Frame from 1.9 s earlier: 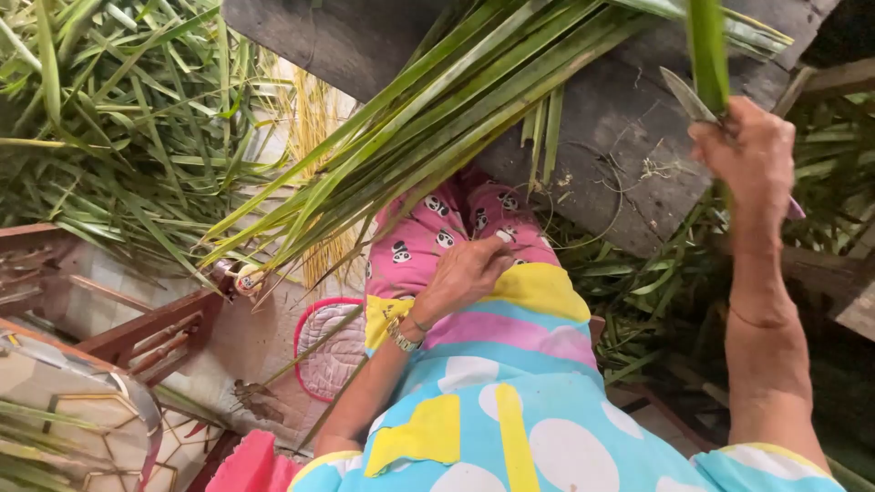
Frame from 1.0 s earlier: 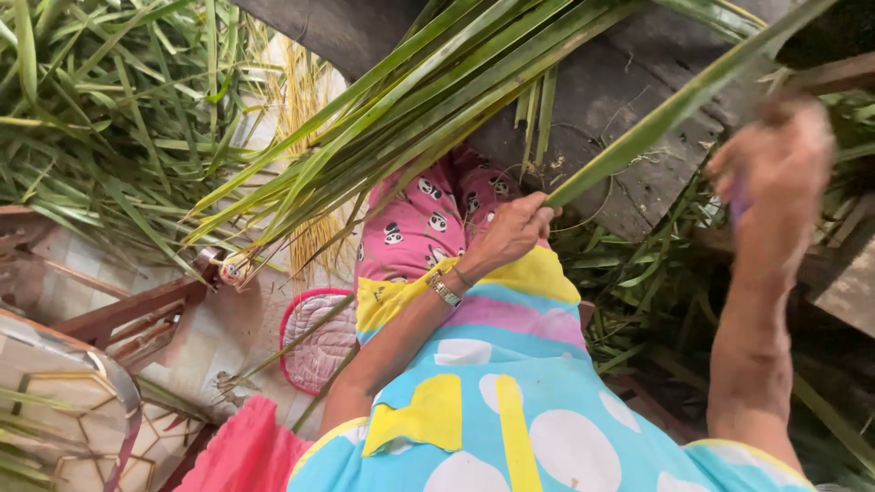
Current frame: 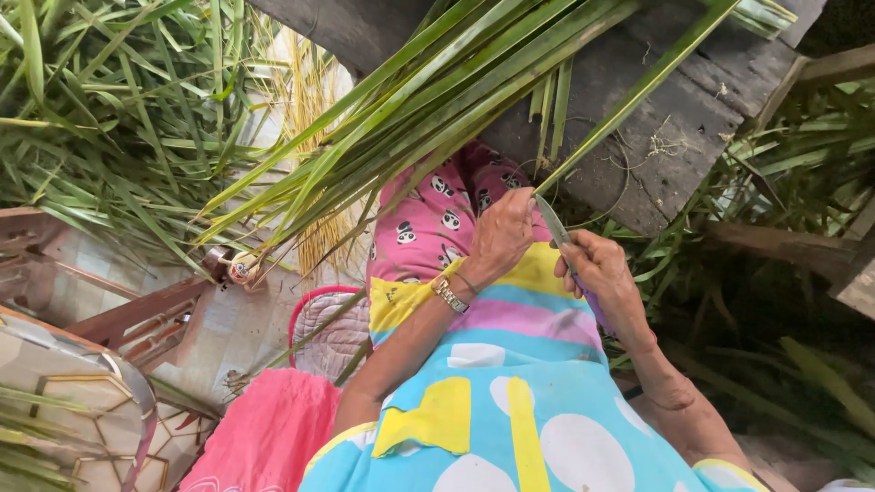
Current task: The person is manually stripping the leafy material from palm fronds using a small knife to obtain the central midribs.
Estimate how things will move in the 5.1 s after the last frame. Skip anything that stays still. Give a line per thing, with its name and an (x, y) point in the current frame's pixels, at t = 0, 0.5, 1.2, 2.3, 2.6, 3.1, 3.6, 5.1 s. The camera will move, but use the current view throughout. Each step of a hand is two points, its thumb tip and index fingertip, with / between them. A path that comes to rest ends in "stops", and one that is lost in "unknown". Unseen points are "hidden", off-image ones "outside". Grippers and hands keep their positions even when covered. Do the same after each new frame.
small knife with purple handle: (566, 251) (562, 246) (555, 213) (616, 141) (578, 164) (681, 123) (631, 143) (596, 208)
palm leaflet with midrib: (633, 100) (623, 97) (628, 92) (612, 107) (602, 107) (597, 144) (584, 161) (643, 57)
left hand: (529, 202)/(533, 203) (522, 204)/(521, 208) (529, 209)/(529, 210) (472, 215)/(486, 215) (526, 180)/(521, 192) (453, 234)/(440, 237) (503, 234)/(491, 245) (631, 62)/(632, 68)
right hand: (563, 247)/(551, 250) (558, 243)/(547, 244) (551, 212)/(540, 214) (608, 150)/(624, 124) (576, 174)/(584, 145) (678, 126)/(700, 103) (625, 153)/(644, 127) (559, 217)/(553, 185)

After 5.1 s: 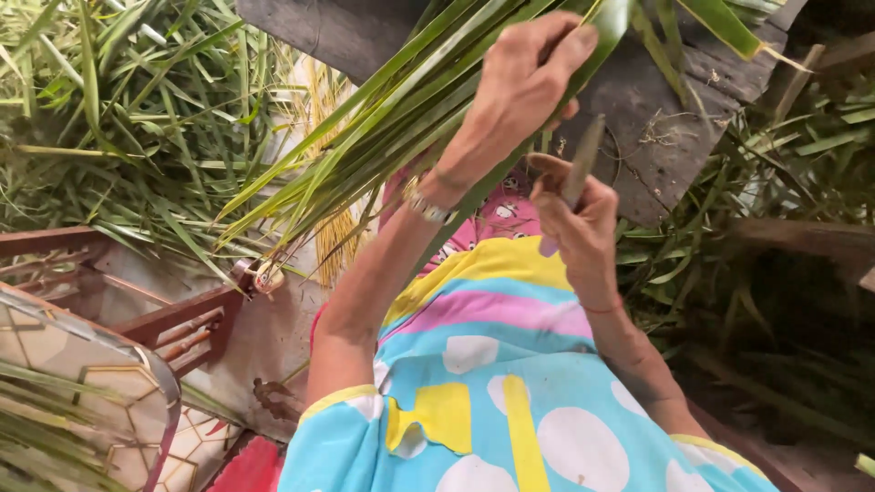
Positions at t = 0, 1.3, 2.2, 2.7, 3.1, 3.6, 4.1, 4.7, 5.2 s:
small knife with purple handle: (574, 184) (751, 235) (748, 232) (746, 231) (583, 206) (542, 211) (521, 203) (495, 219) (500, 214)
palm leaflet with midrib: (602, 34) (597, 83) (576, 91) (577, 119) (591, 117) (614, 103) (601, 103) (597, 78) (568, 98)
left hand: (588, 39)/(596, 47) (568, 131)/(570, 137) (548, 135)/(550, 142) (536, 190)/(538, 186) (529, 199)/(540, 201) (532, 204)/(542, 208) (506, 204)/(511, 198) (481, 205)/(490, 213) (489, 199)/(501, 207)
right hand: (539, 195)/(532, 165) (707, 216)/(721, 216) unknown

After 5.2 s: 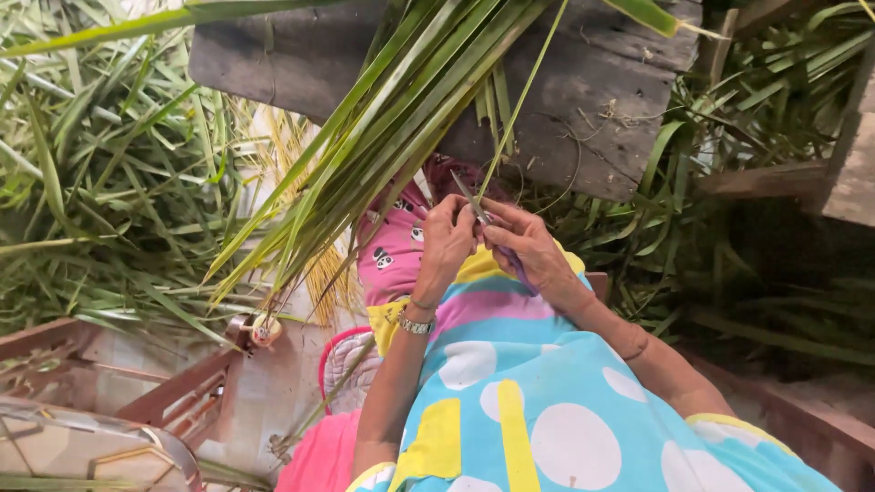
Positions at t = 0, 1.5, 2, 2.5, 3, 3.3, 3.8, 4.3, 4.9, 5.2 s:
small knife with purple handle: (483, 219) (496, 207) (499, 168) (491, 179) (493, 174) (500, 166) (491, 171) stops
palm leaflet with midrib: (522, 98) (516, 127) (527, 98) (509, 140) (507, 145) (502, 153) (497, 158) (489, 174) (481, 183) (474, 192)
left hand: (469, 206)/(482, 212) (475, 212)/(481, 216) (484, 178)/(486, 179) (476, 194)/(476, 195) (470, 202)/(468, 210) (472, 187)/(469, 191) (465, 202)/(461, 205) (447, 227)/(447, 236) (431, 252)/(428, 262) (419, 268)/(420, 277)
right hand: (484, 231)/(478, 195) (493, 213)/(490, 192) (492, 176)/(493, 163) (485, 182)/(494, 178) (488, 178)/(491, 172) (494, 168)/(506, 167) (486, 175)/(488, 169) (486, 177)/(491, 179) stops

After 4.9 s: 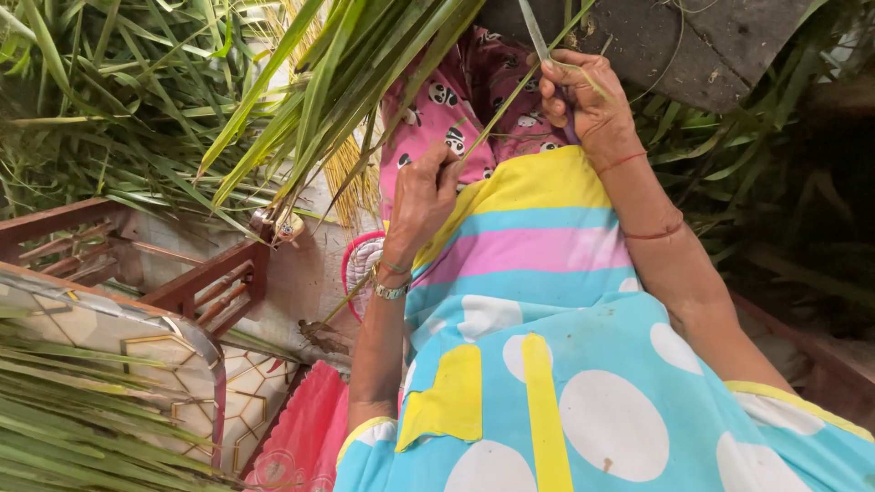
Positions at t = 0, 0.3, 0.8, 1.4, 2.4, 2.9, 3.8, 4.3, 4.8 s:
small knife with purple handle: (548, 63) (547, 60) (551, 54) (529, 55) (537, 54) (546, 60) stops
palm leaflet with midrib: (530, 75) (519, 88) (518, 88) (560, 13) (553, 35) (538, 69) (531, 88) (517, 116) (537, 92)
left hand: (455, 164)/(451, 177) (439, 184)/(439, 195) (456, 163)/(457, 170) (500, 83)/(502, 84) (493, 101)/(496, 99) (500, 122)/(503, 123) (515, 116)/(518, 117) (490, 164)/(492, 166) (531, 95)/(534, 99)

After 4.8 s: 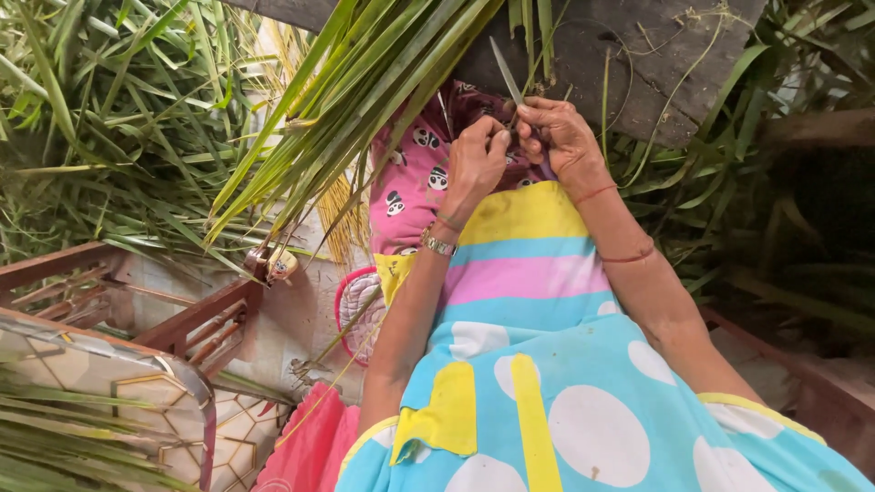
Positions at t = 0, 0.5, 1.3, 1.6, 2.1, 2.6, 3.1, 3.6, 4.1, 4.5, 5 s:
small knife with purple handle: (521, 105) (522, 103) (524, 102) (524, 99) (526, 100) (550, 94) (616, 141) (762, 90) (750, 120) (635, 143) (574, 175)
palm leaflet with midrib: (509, 133) (489, 162) (498, 152) (492, 162) (496, 164) (520, 147) (548, 126) (585, 184) (615, 163) (677, 101) (636, 111)
left hand: (503, 135)/(506, 138) (469, 194)/(468, 206) (480, 182)/(482, 193) (469, 205)/(469, 219) (472, 218)/(476, 229) (477, 221)/(484, 229) (530, 157)/(533, 160) (516, 212)/(516, 223) (522, 197)/(524, 205) (556, 183)/(552, 191) (554, 168)/(556, 172)
right hand: (515, 107)/(517, 107) (516, 105)/(515, 109) (518, 104)/(512, 104) (518, 101)/(511, 101) (521, 103)/(510, 100) (555, 90)/(544, 82) (605, 152)/(597, 118) (764, 71)/(752, 62) (758, 94)/(749, 60) (624, 153)/(614, 129) (567, 186)/(559, 136)

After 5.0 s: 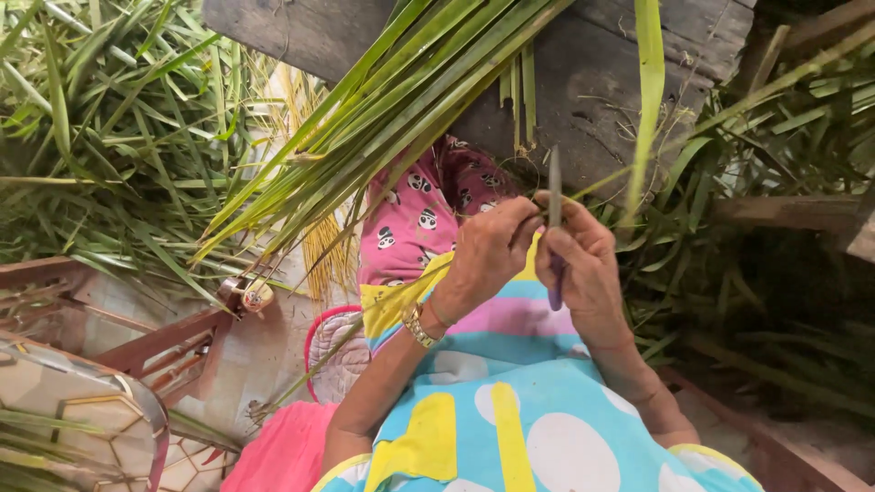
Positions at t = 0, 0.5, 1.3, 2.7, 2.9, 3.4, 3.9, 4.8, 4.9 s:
small knife with purple handle: (555, 227) (699, 224) (647, 171) (572, 263) (574, 262) (606, 234) (588, 241) (562, 194) (558, 198)
palm leaflet with midrib: (608, 179) (618, 217) (629, 177) (638, 214) (637, 213) (634, 192) (629, 198) (602, 166) (597, 160)
left hand: (537, 221)/(539, 224) (529, 249)/(528, 249) (534, 233)/(539, 242) (561, 241)/(557, 261) (559, 245)/(562, 261) (555, 258)/(553, 277) (547, 255)/(542, 272) (511, 220)/(510, 219) (531, 213)/(528, 215)
right hand: (549, 236)/(544, 193) (715, 195)/(708, 191) (628, 181)/(620, 167) (569, 282)/(563, 238) (568, 278)/(565, 240) (591, 250)/(579, 231) (572, 259)/(559, 237) (556, 204)/(548, 185) (552, 208)/(544, 189)

